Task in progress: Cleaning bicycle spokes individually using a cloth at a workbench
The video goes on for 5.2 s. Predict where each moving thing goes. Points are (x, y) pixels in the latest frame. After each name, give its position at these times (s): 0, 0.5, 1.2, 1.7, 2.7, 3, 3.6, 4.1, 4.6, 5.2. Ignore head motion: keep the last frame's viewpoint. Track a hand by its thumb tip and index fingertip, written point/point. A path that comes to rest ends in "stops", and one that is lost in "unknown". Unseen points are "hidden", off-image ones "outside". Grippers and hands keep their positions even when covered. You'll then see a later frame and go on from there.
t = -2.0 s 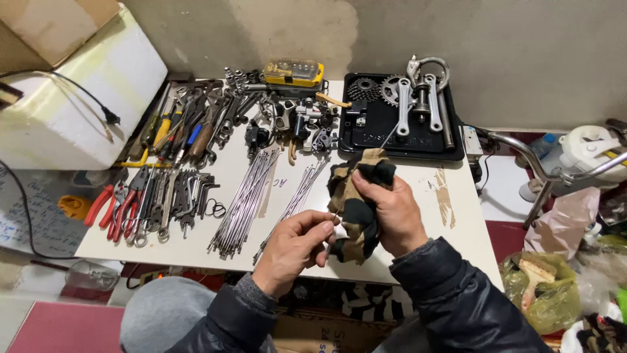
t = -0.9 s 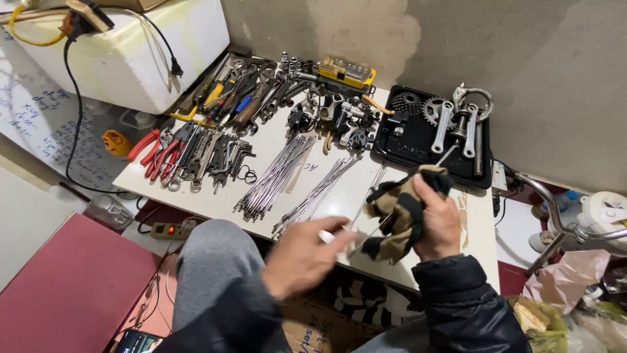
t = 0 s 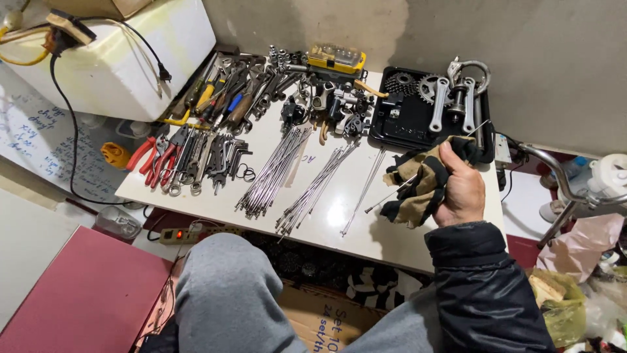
camouflage cloth: (421, 182) (422, 184) (402, 187) (390, 206) (418, 180) (388, 201) (390, 200) (421, 177) (432, 176) (415, 185)
metal bicycle spoke: (427, 167) (427, 166) (408, 168) (411, 163) (406, 188) (402, 163) (405, 161) (413, 178) (386, 183) (407, 188)
left hand: (199, 277)/(199, 277) (183, 291)/(180, 293) (331, 215)/(334, 205) (376, 204)/(384, 199) (371, 236)/(382, 240) (371, 210)/(376, 202) (379, 199)/(383, 207) (376, 223)/(383, 225) (357, 227)/(368, 229) (370, 229)/(377, 227)
right hand: (445, 143)/(438, 143) (441, 147)/(438, 147) (413, 150)/(414, 153) (381, 182)/(384, 186) (422, 153)/(424, 160) (384, 181)/(383, 183) (386, 178)/(391, 185) (427, 149)/(428, 157) (451, 145)/(434, 157) (421, 157)/(419, 165)

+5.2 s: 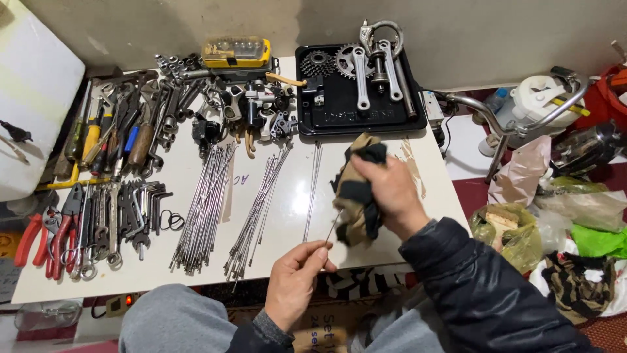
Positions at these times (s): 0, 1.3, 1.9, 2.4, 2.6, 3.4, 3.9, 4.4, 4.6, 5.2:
camouflage cloth: (357, 190) (341, 217) (357, 194) (342, 212) (359, 188) (359, 185) (359, 184) (342, 218) (373, 176) (374, 178)
metal bicycle spoke: (350, 194) (343, 177) (342, 183) (349, 172) (348, 184) (349, 182) (353, 178) (344, 168) (354, 185) (351, 188)
left hand: (324, 252)/(332, 244) (324, 240)/(325, 232) (312, 233)/(324, 242) (316, 221)/(320, 238) (317, 235)/(319, 247) (317, 232)/(317, 244) (322, 231)/(326, 242) (319, 220)/(316, 232) (322, 235)/(320, 245) (318, 238)/(318, 246)
right hand: (354, 159)/(354, 166) (329, 189)/(329, 183) (350, 157)/(361, 150) (335, 177)/(332, 179) (359, 149)/(359, 159) (363, 144)/(367, 159) (359, 144)/(358, 154) (326, 188)/(326, 188) (373, 136)/(368, 139) (375, 135)/(369, 143)

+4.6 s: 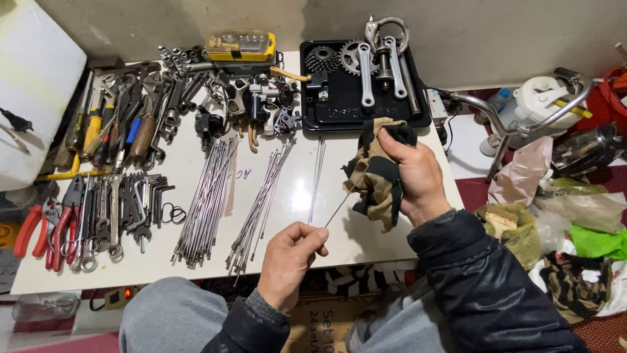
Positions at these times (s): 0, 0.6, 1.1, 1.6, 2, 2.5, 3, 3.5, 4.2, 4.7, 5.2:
camouflage cloth: (378, 173) (379, 175) (345, 223) (370, 181) (369, 185) (368, 188) (364, 188) (369, 188) (372, 186) (378, 193) (363, 198)
metal bicycle spoke: (359, 181) (356, 185) (350, 167) (334, 189) (342, 197) (343, 198) (340, 198) (345, 199) (324, 189) (353, 201) (350, 191)
left hand: (326, 231)/(323, 241) (321, 234)/(321, 242) (322, 220)/(320, 229) (307, 240)/(306, 250) (304, 246)/(303, 257) (303, 247)/(303, 257) (317, 251)/(311, 264) (319, 255)/(318, 262) (304, 243)/(304, 251) (329, 254)/(324, 267) (327, 245)/(320, 261)
right hand: (380, 132)/(374, 136) (382, 132)/(375, 139) (327, 198)/(327, 201) (389, 142)/(373, 155) (374, 150)/(373, 155) (368, 154)/(369, 155) (360, 158)/(361, 155) (373, 151)/(373, 152) (380, 148)/(370, 152) (373, 152)/(369, 153) (356, 168)/(355, 169)

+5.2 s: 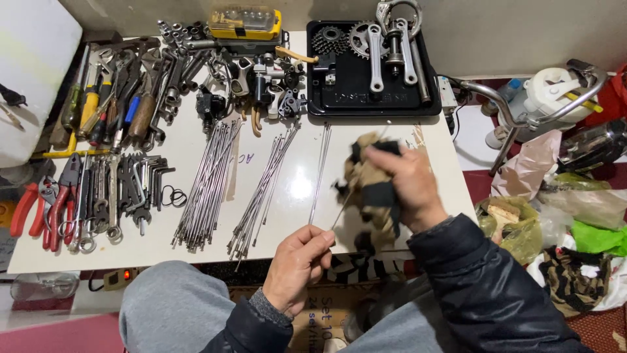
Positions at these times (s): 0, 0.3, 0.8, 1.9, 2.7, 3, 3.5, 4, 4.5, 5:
camouflage cloth: (372, 186) (380, 184) (384, 177) (352, 206) (353, 174) (353, 217) (377, 178) (381, 181) (357, 214) (353, 209)
metal bicycle spoke: (359, 178) (362, 188) (359, 190) (358, 154) (337, 162) (347, 158) (361, 181) (368, 171) (355, 158) (360, 159)
left hand: (332, 233)/(325, 249) (337, 241)/(328, 255) (329, 245)/(327, 257) (317, 213)/(318, 199) (316, 233)/(322, 218) (320, 220)/(329, 214) (330, 239)/(336, 240) (330, 230)/(334, 224) (327, 219)/(337, 218) (334, 224)/(337, 223)
right hand: (367, 154)/(365, 155) (382, 147)/(379, 147) (385, 137)/(383, 137) (338, 183)/(335, 182) (352, 168)/(355, 160) (339, 191)/(330, 187) (381, 137)/(382, 155) (381, 139)/(379, 143) (338, 187)/(331, 180) (341, 178)/(342, 178)

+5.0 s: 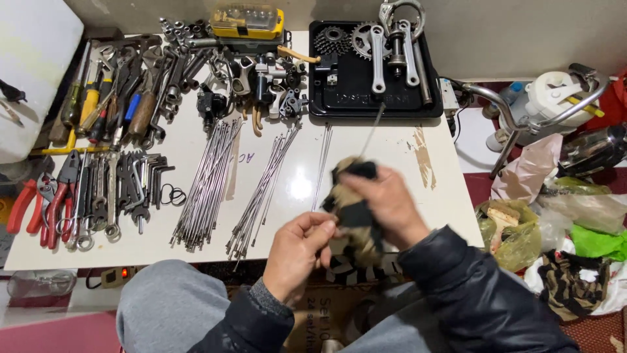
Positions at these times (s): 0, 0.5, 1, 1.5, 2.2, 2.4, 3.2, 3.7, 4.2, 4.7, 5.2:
camouflage cloth: (353, 210) (382, 176) (377, 185) (354, 222) (379, 184) (382, 185) (380, 183) (373, 191) stops
metal bicycle spoke: (361, 160) (365, 183) (365, 179) (359, 161) (356, 196) (357, 202) (354, 208) (351, 208) stops
left hand: (333, 225)/(337, 223) (335, 238)/(337, 234) (329, 236)/(332, 231) (328, 224)/(336, 222) (329, 253)/(336, 254) (332, 261)/(336, 260) (331, 272)/(327, 272) (330, 269)/(322, 270) (332, 272)/(337, 274) (321, 259)/(320, 257) (325, 261)/(330, 262)
right hand: (342, 179)/(343, 179) (382, 139)/(385, 142) (371, 146)/(371, 143) (332, 197)/(326, 187) (383, 142)/(378, 144) (381, 146)/(380, 149) (378, 144)/(377, 150) (371, 151)/(377, 159) (370, 157)/(366, 161) (370, 156)/(373, 155) (368, 156)/(370, 157)

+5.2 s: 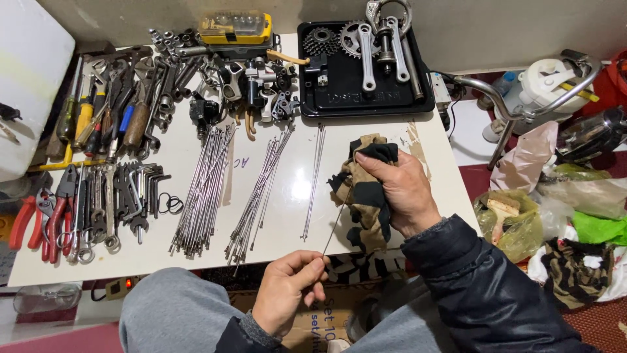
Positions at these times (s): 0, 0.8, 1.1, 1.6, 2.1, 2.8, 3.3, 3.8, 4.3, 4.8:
left hand: (322, 261)/(328, 262) (324, 255)/(332, 257) (327, 258)/(334, 261) (325, 257)/(325, 251) (324, 254)/(326, 260) (326, 251)/(325, 255) (332, 249)/(334, 253) (329, 250)/(332, 250) (330, 250)/(328, 250) (331, 251)/(332, 253)
right hand: (358, 155)/(360, 155) (362, 152)/(360, 152) (358, 152)/(360, 153) (362, 150)/(362, 153) (360, 152)/(358, 151) (361, 151)/(362, 156) (367, 144)/(361, 150) (359, 158)/(361, 156) (363, 148)/(363, 151) (366, 150)/(364, 152)

